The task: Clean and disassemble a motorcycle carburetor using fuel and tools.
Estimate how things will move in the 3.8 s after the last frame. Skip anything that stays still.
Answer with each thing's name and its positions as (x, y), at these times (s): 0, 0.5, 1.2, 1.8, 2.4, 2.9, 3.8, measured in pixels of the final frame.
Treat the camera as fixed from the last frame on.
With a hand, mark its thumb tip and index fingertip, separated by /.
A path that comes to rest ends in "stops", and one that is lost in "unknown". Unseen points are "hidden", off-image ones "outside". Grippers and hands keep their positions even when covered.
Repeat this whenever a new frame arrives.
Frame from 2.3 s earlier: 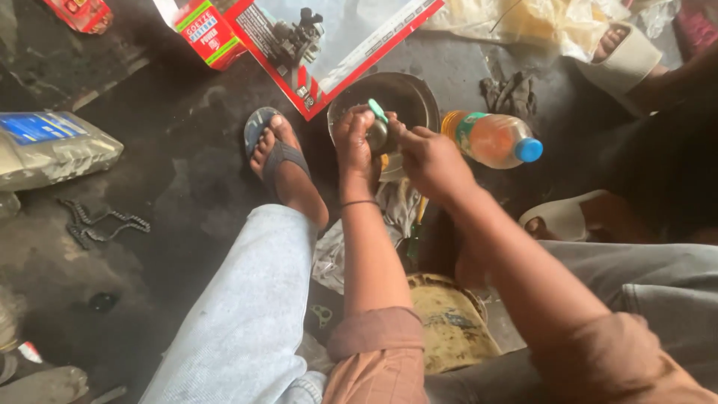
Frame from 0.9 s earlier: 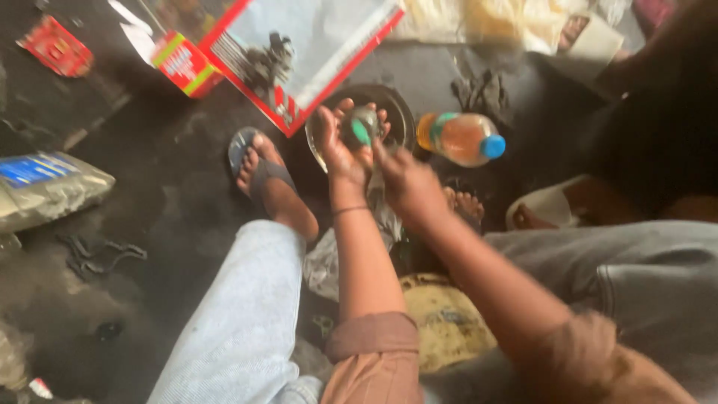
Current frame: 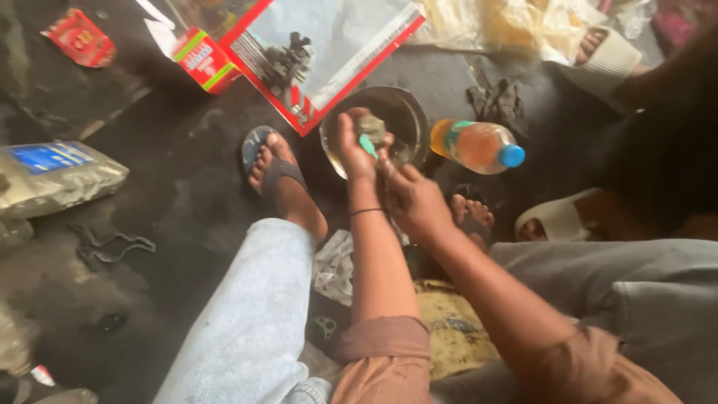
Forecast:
round metal carburetor cup part: (370, 131) (365, 135) (347, 117) (346, 139) (388, 147) (400, 106) (413, 111)
green toothbrush: (378, 162) (378, 160) (369, 149) (390, 143) (408, 186) (408, 186) hidden
left hand: (337, 115)/(354, 111) (343, 117)/(355, 97) (320, 101)/(339, 90) (295, 141)/(324, 119) (381, 140)/(366, 54) (372, 114)/(390, 44) (407, 158)/(416, 62)
right hand: (390, 185)/(378, 153) (385, 171)/(389, 170) (392, 179)/(381, 151) (402, 166)/(398, 140) (417, 127)/(405, 134) (457, 141)/(434, 118) (449, 142)/(441, 119)

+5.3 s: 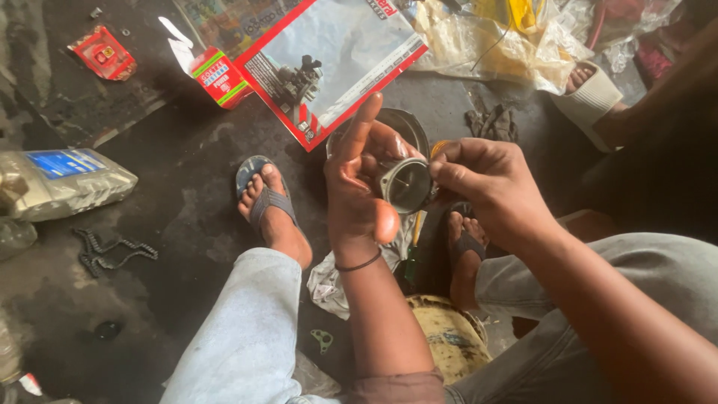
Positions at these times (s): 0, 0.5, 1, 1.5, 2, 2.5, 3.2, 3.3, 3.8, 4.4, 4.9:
round metal carburetor cup part: (407, 184) (408, 179) (403, 178) (402, 178) (399, 175) (397, 178) (388, 178) (389, 176) (399, 182) (390, 179) (387, 185)
left hand: (379, 226)/(374, 98) (383, 223)/(370, 101) (385, 219)/(357, 95) (378, 223)/(352, 97) (380, 210)/(358, 100) (369, 219)/(350, 103) (355, 216)/(339, 103) (355, 221)/(340, 105) (375, 168)/(364, 105) (379, 150)/(345, 98) (342, 202)/(349, 96)
right hand: (440, 166)/(431, 169) (443, 162)/(449, 167) (439, 178)/(440, 167) (436, 188)/(440, 170) (439, 173)/(440, 169) (434, 190)/(432, 175) (428, 189)/(421, 184) (429, 189)/(423, 182) (443, 195)/(431, 191) (447, 177)/(444, 167) (433, 206)/(425, 202)

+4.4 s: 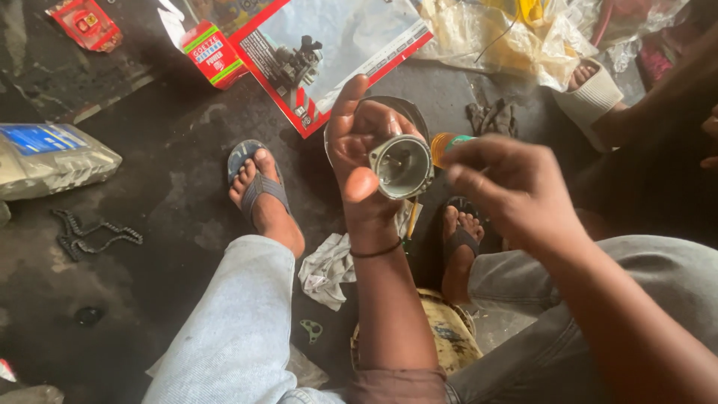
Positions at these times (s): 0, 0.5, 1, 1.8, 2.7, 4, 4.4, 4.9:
round metal carburetor cup part: (402, 167) (399, 172) (430, 171) (411, 168) (359, 135) (377, 150) (392, 147) (386, 151)
green toothbrush: hidden hidden (346, 146) hidden hidden (406, 184) (407, 184) (411, 189)
left hand: (395, 135)/(359, 78) (358, 188)/(365, 75) (383, 144)/(393, 77) (411, 142)/(374, 80) (302, 143)/(324, 106) (350, 139)/(367, 132) (360, 136)/(380, 127) (354, 138)/(371, 127)
right hand: (459, 169)/(456, 158) (443, 197)/(435, 193) (450, 187)/(451, 193) (448, 180)/(443, 175) (436, 171)/(433, 168) (448, 230)/(419, 183) (451, 227)/(419, 186) (456, 241)/(424, 193)

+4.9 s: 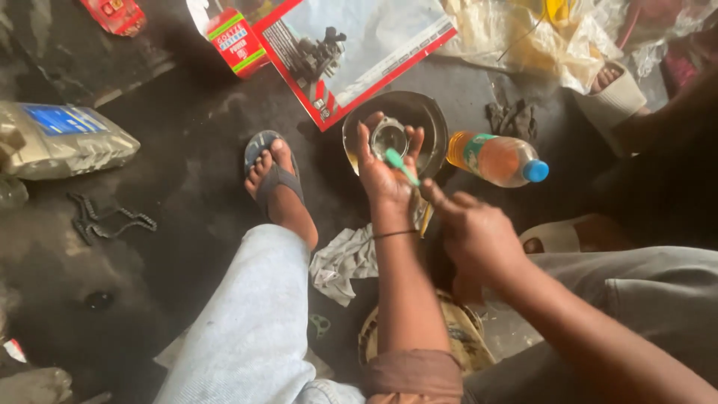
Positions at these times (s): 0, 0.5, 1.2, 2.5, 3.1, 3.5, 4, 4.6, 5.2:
round metal carburetor cup part: (389, 139) (385, 136) (354, 142) (389, 143) (370, 143) (384, 141) (439, 132) (453, 132) (436, 144)
green toothbrush: (413, 178) (397, 176) (385, 183) (406, 155) (412, 175) (412, 175) (412, 175) (412, 175) hidden
plastic bottle of amber fuel with blue cap: (498, 158) (498, 158) (498, 158) (498, 158) (498, 158) (482, 157) hidden hidden hidden
left hand: (358, 124)/(376, 114) (357, 128)/(369, 108) (371, 140)/(340, 124) (410, 148)/(377, 115) (389, 131)/(359, 130) (362, 134)/(376, 120) (415, 107)/(440, 115) (425, 121)/(458, 116) (429, 145)/(430, 101)
right hand: (455, 234)/(425, 183) (420, 222)/(403, 202) (400, 205)/(392, 182) (441, 187)/(424, 150) (496, 171)/(471, 185) (490, 122)/(467, 124) (589, 104)/outside (704, 251)/outside outside

